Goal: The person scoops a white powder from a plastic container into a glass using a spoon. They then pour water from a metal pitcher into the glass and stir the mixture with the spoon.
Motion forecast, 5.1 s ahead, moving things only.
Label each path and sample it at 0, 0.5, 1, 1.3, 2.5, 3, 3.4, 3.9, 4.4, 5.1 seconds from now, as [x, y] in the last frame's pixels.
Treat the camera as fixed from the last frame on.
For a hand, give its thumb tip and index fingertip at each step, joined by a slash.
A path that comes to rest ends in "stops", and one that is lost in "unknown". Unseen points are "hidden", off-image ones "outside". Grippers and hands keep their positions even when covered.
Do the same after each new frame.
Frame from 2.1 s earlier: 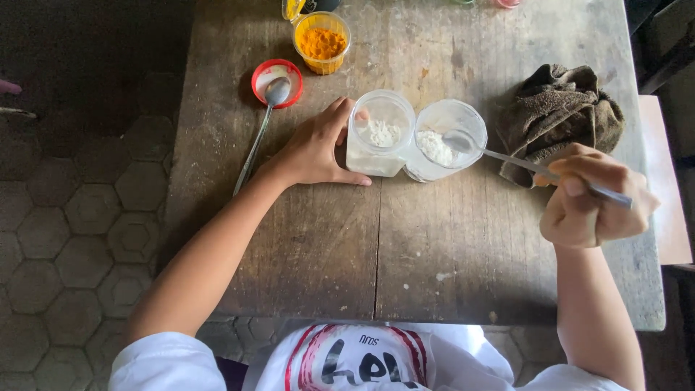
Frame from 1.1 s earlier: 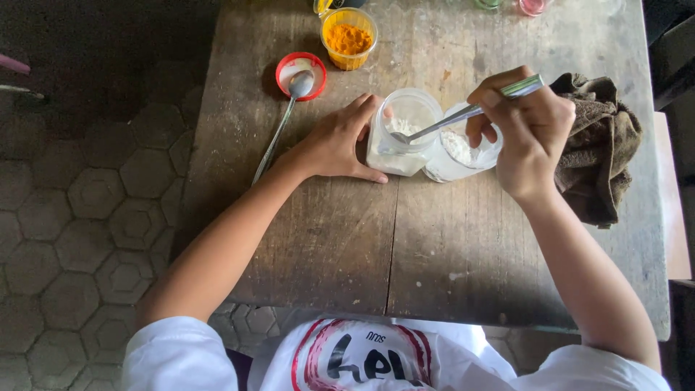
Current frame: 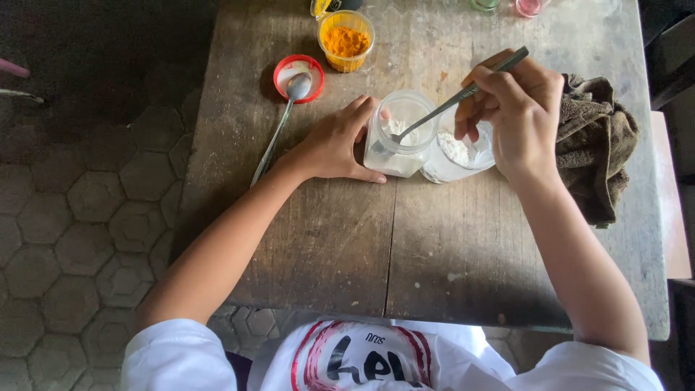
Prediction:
long metal spoon: [447, 104] [500, 102] [574, 151] [534, 177] [487, 124] [436, 129] [427, 130] [466, 115] [569, 127] [539, 176]
left hand: [384, 185]/[380, 120] [384, 186]/[381, 120] [384, 187]/[376, 112] [385, 185]/[379, 110] [385, 187]/[381, 120] [384, 187]/[384, 123] [385, 187]/[384, 122] [384, 188]/[380, 114] [384, 186]/[384, 120] [381, 187]/[378, 101]
right hand: [475, 70]/[470, 89] [555, 81]/[543, 92] [637, 162]/[604, 160] [567, 198]/[550, 190] [545, 109]/[525, 115] [457, 106]/[455, 123] [446, 111]/[443, 126] [501, 92]/[491, 107] [645, 121]/[623, 138] [596, 193]/[571, 193]

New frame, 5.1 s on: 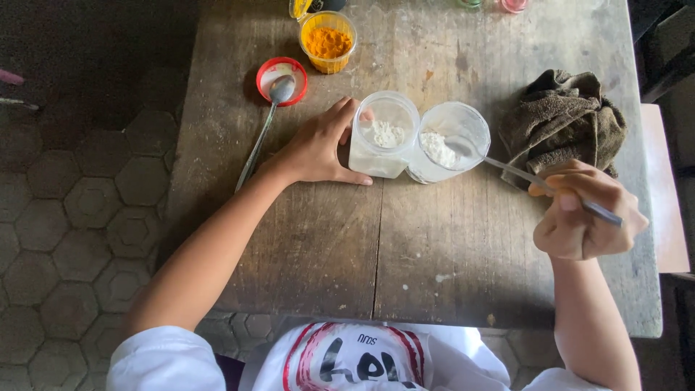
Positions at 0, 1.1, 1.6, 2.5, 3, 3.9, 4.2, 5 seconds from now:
long metal spoon: [521, 174] [423, 131] [407, 137] [506, 116] [525, 169] [568, 155] [444, 114] [397, 106]
left hand: [368, 188]/[361, 101] [370, 189]/[364, 115] [370, 189]/[366, 124] [370, 187]/[361, 122] [370, 186]/[367, 122] [371, 187]/[361, 118] [370, 190]/[363, 122] [370, 184]/[365, 125]
right hand: [577, 191]/[554, 191] [447, 111]/[445, 127] [424, 122]/[424, 131] [578, 103]/[559, 118] [584, 188]/[559, 189] [637, 171]/[621, 169] [481, 88]/[461, 97] [405, 81]/[405, 91]

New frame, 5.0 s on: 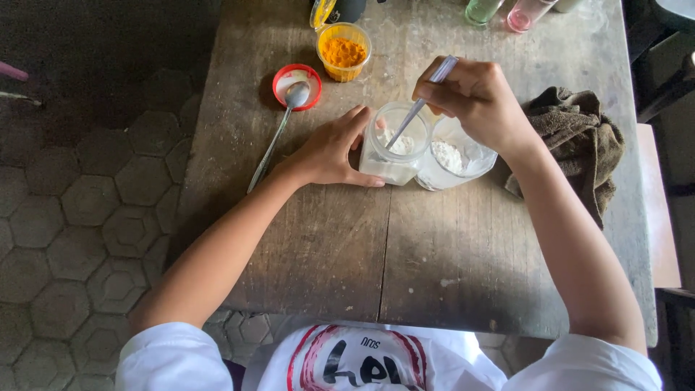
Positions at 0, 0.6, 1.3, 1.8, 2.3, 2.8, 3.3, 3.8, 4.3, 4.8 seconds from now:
long metal spoon: [413, 113] [412, 83] outside outside outside outside outside stops
clear plastic jar of white powder: [395, 144] [395, 118] [335, 38] outside [312, 16] [311, 12] stops
clear drinking glass: [456, 153] [456, 153] [456, 153] [456, 153] [456, 153] [456, 153] [456, 153] [441, 142] [416, 123] [413, 125]
small plastic tub of orange powder: [344, 52] [344, 52] [352, 48] [357, 45] [369, 45] [368, 38] stops
dark metal pitcher: [345, 10] [345, 10] [345, 10] [345, 10] [345, 10] [345, 10] [345, 10] [345, 10] [345, 10] outside
long metal spoon: [278, 133] [278, 133] [278, 133] [278, 133] [278, 133] [278, 133] [278, 133] [291, 128] [289, 121] [289, 121]
left hand: [381, 188]/[377, 131] [385, 164]/[372, 99] [345, 101]/[318, 6] [285, 39]/outside [307, 65]/[294, 1] [309, 67]/outside [297, 123]/[272, 110] [291, 133]/[284, 131] [405, 171]/[378, 73] [416, 167]/[396, 77]
right hand: [422, 90]/[421, 99] [410, 143]/[404, 73] [382, 72]/[366, 24] [363, 81]/[354, 21] [384, 73]/[367, 16] [388, 69]/outside [480, 190]/[470, 64] [442, 182]/[471, 83] [419, 161]/[432, 63] outside

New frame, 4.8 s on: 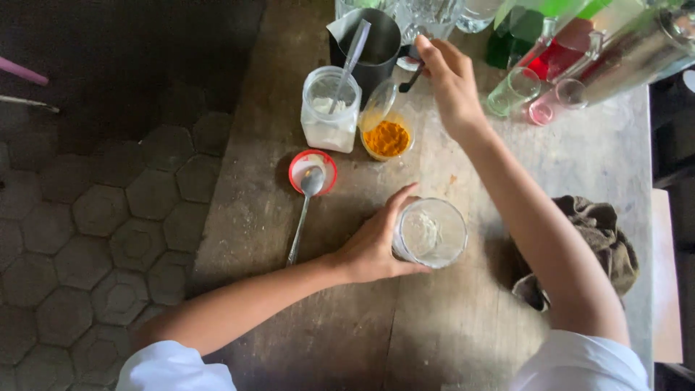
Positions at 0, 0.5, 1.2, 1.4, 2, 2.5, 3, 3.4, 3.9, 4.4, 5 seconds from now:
dark metal pitcher: [366, 50] [396, 58] [500, 160] [509, 192] [516, 211] [518, 223] [521, 229] [520, 233] [518, 231] stops
left hand: [427, 275]/[414, 184] [426, 276]/[416, 184] [428, 272]/[423, 199] [426, 274]/[424, 200] [423, 271]/[422, 199] [424, 271]/[424, 199] [423, 270]/[425, 197] [424, 269]/[421, 191] stops
right hand: [421, 42]/[414, 40] [438, 44]/[454, 73] [551, 138]/[570, 160] [554, 172]/[572, 182] [552, 202]/[583, 202] [542, 211]/[598, 232] [539, 210]/[611, 250] [539, 212]/[599, 248] [535, 208]/[592, 242] stops

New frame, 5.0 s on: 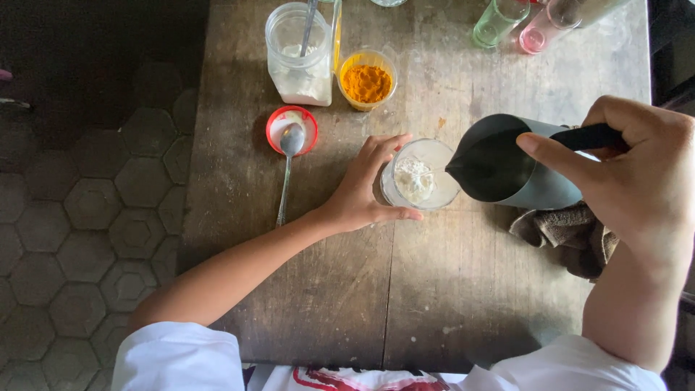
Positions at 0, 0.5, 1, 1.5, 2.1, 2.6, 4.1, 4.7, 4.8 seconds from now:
dark metal pitcher: [514, 162] [517, 160] [518, 159] [524, 162] [529, 160] [525, 160] [526, 157] stops
right hand: [524, 134]/[588, 164] [530, 133]/[603, 167] [532, 132]/[601, 167] [537, 136]/[607, 170] [545, 133]/[617, 175] [540, 133]/[606, 172] [529, 137]/[605, 173] [526, 140]/[598, 173] [526, 141]/[591, 171]

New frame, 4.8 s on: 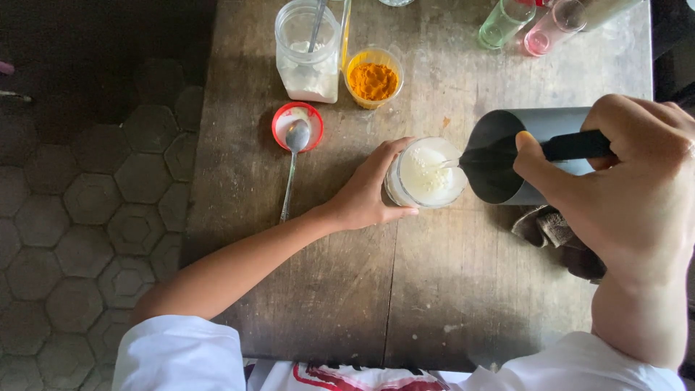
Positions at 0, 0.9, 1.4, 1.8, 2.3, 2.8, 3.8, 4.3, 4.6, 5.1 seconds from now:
dark metal pitcher: [527, 156] [526, 155] [524, 154] [522, 153] [520, 153] [515, 153] [527, 158] [540, 135] [508, 73] outside
right hand: [532, 141]/[597, 170] [529, 139]/[603, 178] [527, 138]/[604, 175] [525, 136]/[599, 176] [521, 141]/[598, 177] [519, 138]/[585, 173] [550, 118]/[606, 157] [586, 109]/[604, 111] [571, 47]/[589, 89] outside/[490, 15]

